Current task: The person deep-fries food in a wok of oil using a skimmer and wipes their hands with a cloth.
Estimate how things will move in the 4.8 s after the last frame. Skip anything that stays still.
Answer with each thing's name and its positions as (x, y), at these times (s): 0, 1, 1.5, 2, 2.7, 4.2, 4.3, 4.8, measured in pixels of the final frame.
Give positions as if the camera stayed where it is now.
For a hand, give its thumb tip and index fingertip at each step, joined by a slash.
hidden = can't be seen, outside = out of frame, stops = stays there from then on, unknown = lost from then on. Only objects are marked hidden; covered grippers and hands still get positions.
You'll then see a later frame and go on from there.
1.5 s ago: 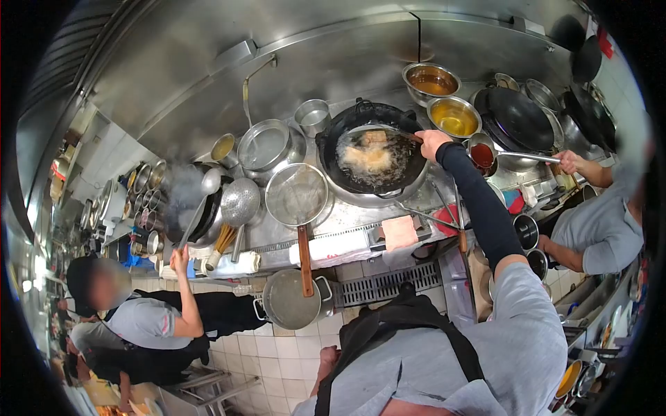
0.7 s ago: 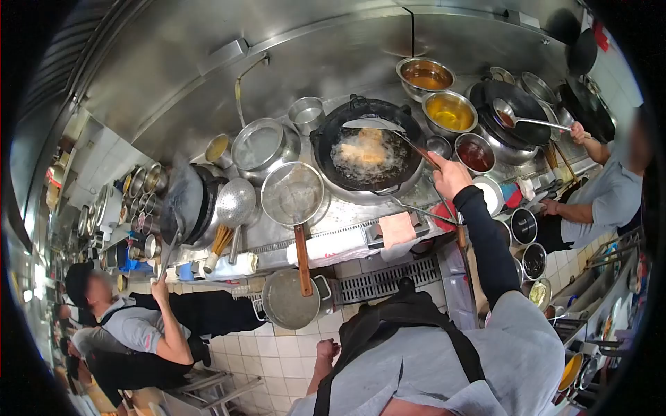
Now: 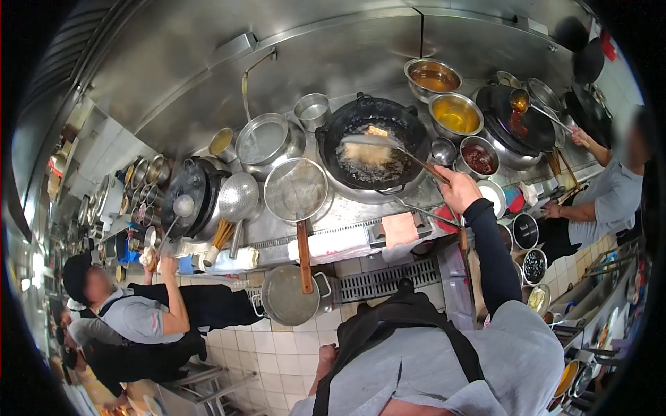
wire skimmer with wooden handle: (394, 148) (402, 154) (403, 147) (387, 160) (391, 174) (394, 161) stops
left hand: (337, 349)/(334, 349) (338, 348)/(336, 350) (332, 337)/(334, 338) (335, 344)/(338, 345) (340, 352)/(338, 352) (350, 355)/(348, 357) (351, 365)/(350, 368) (352, 348)/(347, 352)
right hand: (447, 185)/(439, 166) (453, 177)/(444, 162) (459, 190)/(451, 171) (423, 216)/(422, 193) (437, 219)/(432, 199) (423, 255)/(423, 253) (423, 253)/(422, 250) (425, 294)/(425, 292)

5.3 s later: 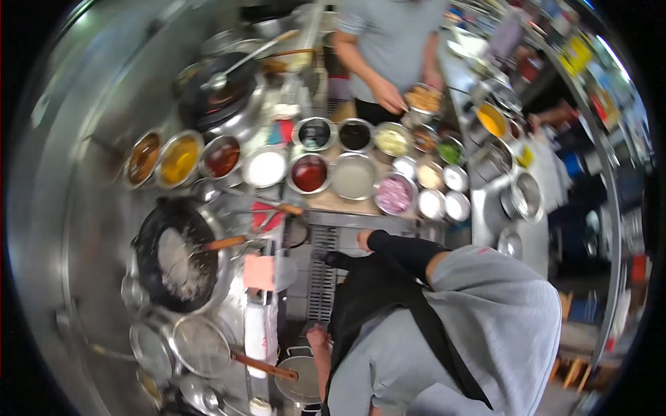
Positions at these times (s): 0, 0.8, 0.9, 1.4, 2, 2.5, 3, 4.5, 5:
left hand: (320, 326)/(322, 330) (315, 312)/(315, 310) (315, 313)/(316, 311) (369, 361)/(367, 362) (383, 333)/(385, 331) (383, 333)/(384, 332) (377, 331)/(377, 329) (389, 338)/(390, 332) (376, 334)/(376, 332)
right hand: (364, 247)/(366, 248) (400, 283)/(403, 281) (397, 280)/(399, 277) (362, 257)/(360, 255) (340, 246)/(340, 245) (340, 245)/(340, 244) (339, 244)/(339, 242) (314, 263)/(315, 262) (314, 258)/(318, 255)

